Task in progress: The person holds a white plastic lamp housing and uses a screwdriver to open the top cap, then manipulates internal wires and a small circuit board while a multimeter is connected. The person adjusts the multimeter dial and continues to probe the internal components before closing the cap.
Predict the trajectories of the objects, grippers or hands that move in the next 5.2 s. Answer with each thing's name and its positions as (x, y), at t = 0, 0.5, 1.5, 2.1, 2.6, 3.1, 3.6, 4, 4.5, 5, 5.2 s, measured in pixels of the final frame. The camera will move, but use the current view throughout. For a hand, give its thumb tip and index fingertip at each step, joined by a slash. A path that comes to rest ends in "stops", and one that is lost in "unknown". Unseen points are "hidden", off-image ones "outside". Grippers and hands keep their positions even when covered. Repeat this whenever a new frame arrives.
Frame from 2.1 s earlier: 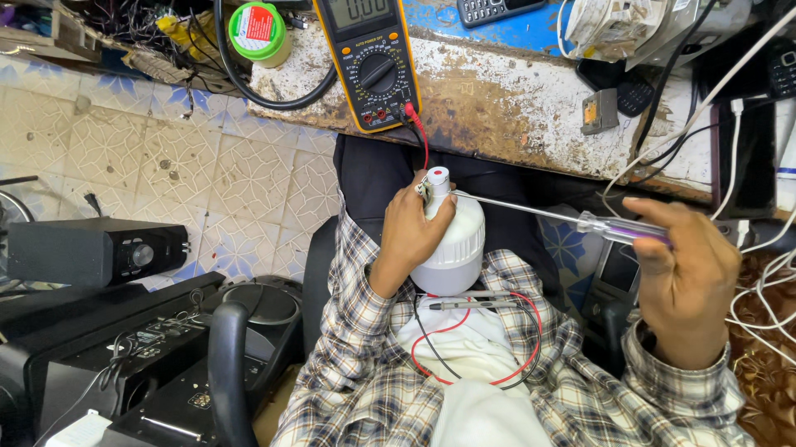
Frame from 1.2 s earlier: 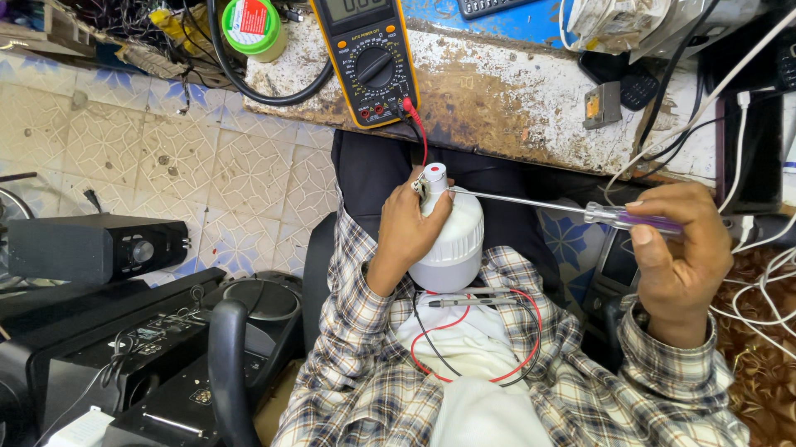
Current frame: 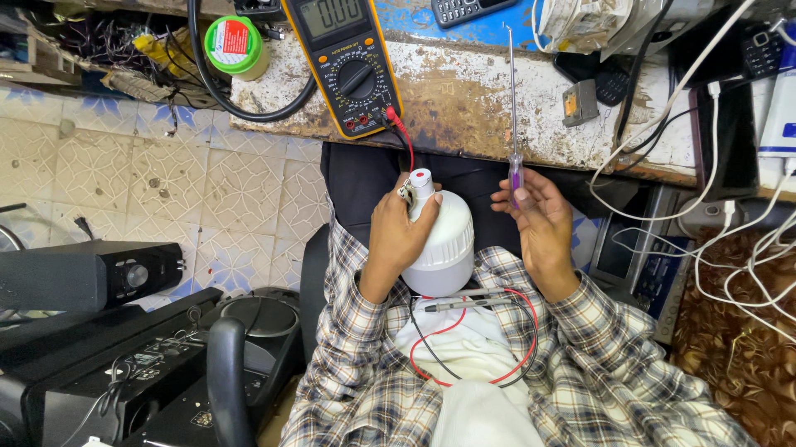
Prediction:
purple-handled screwdriver: (514, 137) (511, 133) (514, 126) (509, 126) stops
white plastic lamp housing: (440, 243) (443, 242) (438, 247) (442, 248) (438, 249) (438, 254) (436, 260) (437, 260) (441, 259) (440, 253) (437, 252)
small white lamp cap with circuit board: (422, 183) (423, 180) (419, 194) (423, 201) (419, 202) (427, 204) (430, 204) (430, 205) (427, 203) (419, 203) (412, 199)
left hand: (440, 201)/(435, 193) (441, 198)/(437, 191) (432, 206)/(426, 192) (436, 214)/(429, 197) (433, 217)/(427, 195) (444, 217)/(438, 204) (447, 218)/(438, 207) (447, 220)/(440, 209) (451, 219)/(439, 213) (445, 213)/(432, 207) (432, 206)/(428, 197)
right hand: (520, 198)/(522, 178) (517, 191)/(521, 178) (544, 159)/(548, 147) (536, 160)/(542, 147) stops

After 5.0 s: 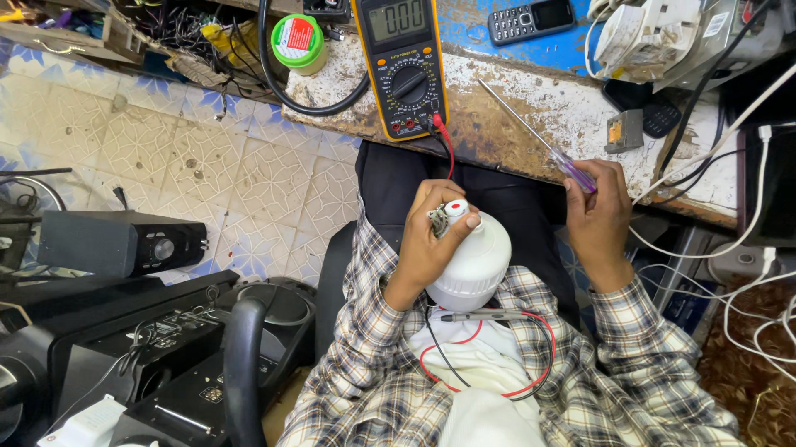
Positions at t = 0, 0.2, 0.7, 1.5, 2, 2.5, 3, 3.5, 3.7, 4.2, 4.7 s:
purple-handled screwdriver: (549, 148) (546, 148) (548, 147) (573, 252) (554, 261) (542, 259) stops
small white lamp cap with circuit board: (455, 210) (448, 205) (443, 205) (443, 199) (445, 199) (444, 199) (445, 199) (449, 198) stops
left hand: (480, 221)/(466, 215) (467, 214)/(463, 206) (448, 181)/(452, 201) (450, 171)/(454, 204) stops
right hand: (568, 184)/(578, 171) (569, 185)/(578, 171) (574, 185)/(582, 168) (648, 287)/(648, 271) (610, 309)/(614, 287) (585, 312)/(602, 292) (601, 315)/(615, 294) (581, 312)/(593, 292) (581, 308)/(592, 289) (594, 302)/(603, 285) (563, 287)/(587, 269)

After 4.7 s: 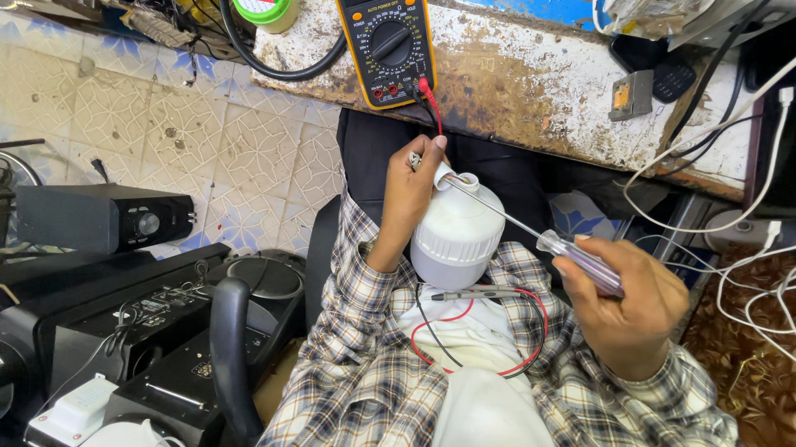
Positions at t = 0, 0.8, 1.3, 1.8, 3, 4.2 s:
purple-handled screwdriver: (540, 236) (527, 234) (536, 221) (534, 228) (580, 141) (556, 107)
right hand: (558, 271)/(586, 252) (560, 275)/(550, 251) (574, 272)/(579, 236) (576, 269)/(563, 250) (624, 184)/(633, 163) (567, 175)/(561, 176)

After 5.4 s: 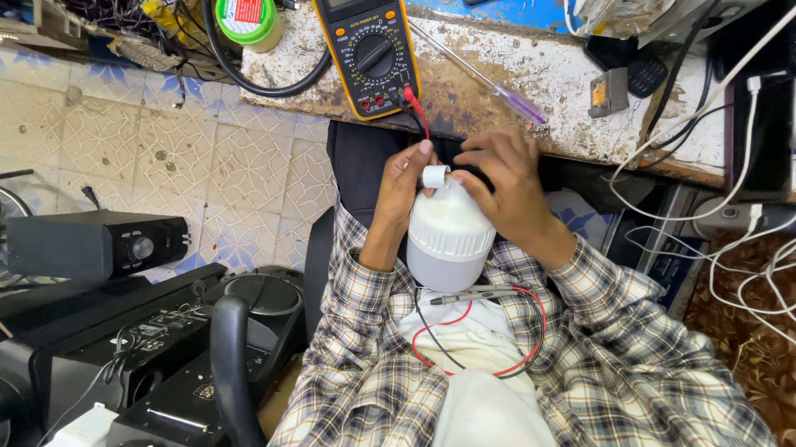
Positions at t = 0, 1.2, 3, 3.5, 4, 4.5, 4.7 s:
left hand: (430, 149)/(440, 175) (433, 160)/(446, 159) (428, 159)/(449, 175) (437, 159)/(460, 177) stops

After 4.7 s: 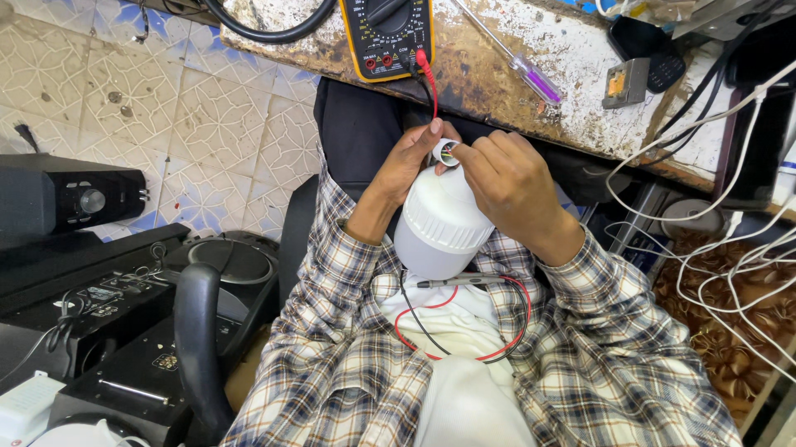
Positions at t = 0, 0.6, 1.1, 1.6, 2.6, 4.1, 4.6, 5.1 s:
white plastic lamp housing: (444, 222) (447, 228) (448, 226) (447, 222) (439, 224) (450, 233) (452, 234) (456, 234)
small white lamp cap with circuit board: (446, 151) (451, 164) (454, 163) (455, 156) (436, 152) (457, 169) (459, 172) (464, 173)
left hand: (441, 128)/(462, 154) (454, 176)/(468, 161) (455, 179)/(468, 160) (451, 174)/(460, 143) (444, 176)/(421, 147) (463, 192)/(468, 157) stops
right hand: (465, 158)/(458, 155) (479, 162)/(468, 159) (477, 167)/(468, 166) (487, 164)/(475, 157) (472, 173)/(465, 174) (482, 166)/(469, 163) (484, 165)/(466, 162) (492, 164)/(476, 166)

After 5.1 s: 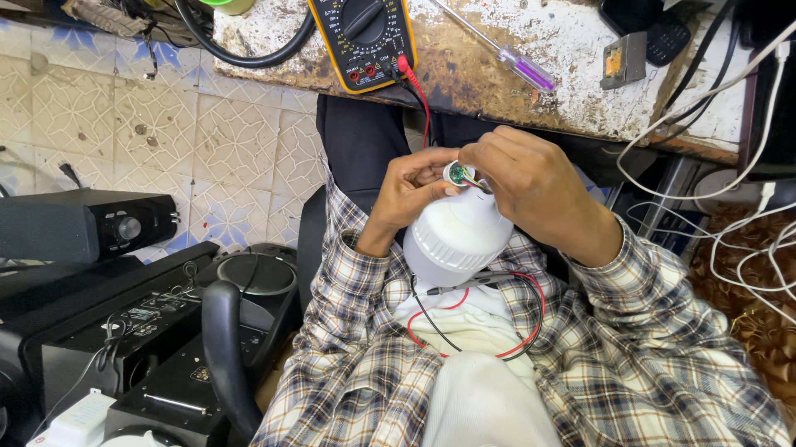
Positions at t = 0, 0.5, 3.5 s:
white plastic lamp housing: (455, 235) (456, 235) (428, 236)
small white lamp cap with circuit board: (458, 173) (457, 170) (426, 165)
left hand: (460, 195)/(463, 158) (455, 189)/(462, 154) (428, 192)/(441, 159)
right hand: (479, 163)/(462, 168) (477, 164)/(464, 168) outside

